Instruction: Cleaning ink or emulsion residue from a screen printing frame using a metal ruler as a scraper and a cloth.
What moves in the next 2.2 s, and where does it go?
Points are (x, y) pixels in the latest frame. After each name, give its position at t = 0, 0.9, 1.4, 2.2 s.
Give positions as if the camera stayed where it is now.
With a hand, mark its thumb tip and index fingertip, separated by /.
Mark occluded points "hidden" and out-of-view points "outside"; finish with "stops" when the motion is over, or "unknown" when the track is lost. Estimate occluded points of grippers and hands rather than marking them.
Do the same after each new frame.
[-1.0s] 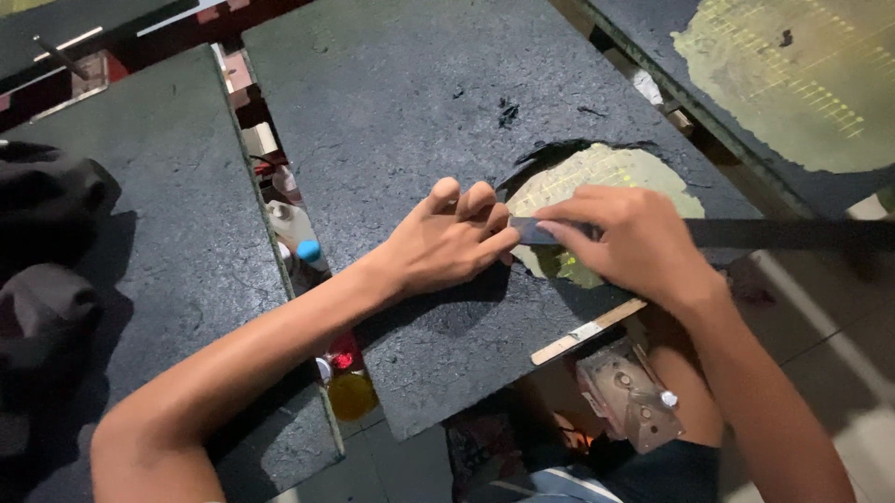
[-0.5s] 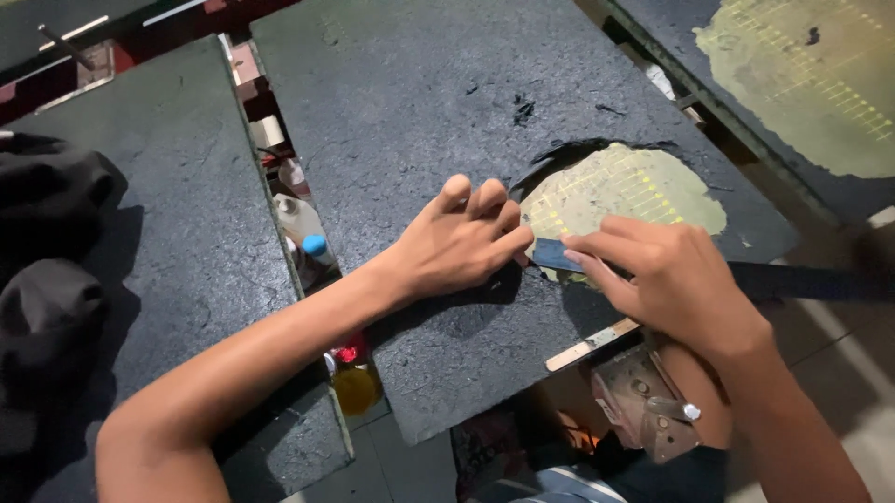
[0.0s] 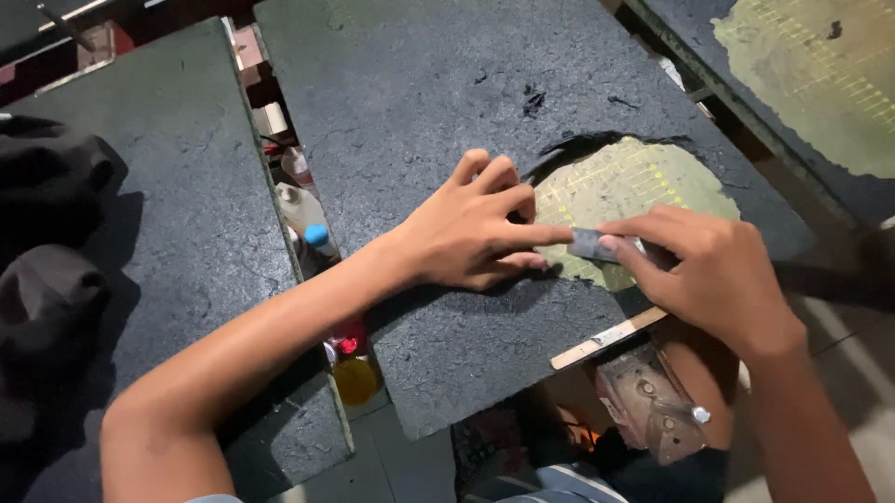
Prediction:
long metal ruler: (776, 275) (720, 124) (706, 169) (736, 253)
left hand: (546, 267)/(573, 237) (524, 233)/(534, 235) (516, 228)/(531, 224) (523, 227)/(519, 229)
right hand: (607, 248)/(604, 233) (561, 234)/(568, 232) (558, 244)/(567, 239) (556, 243)/(576, 246)

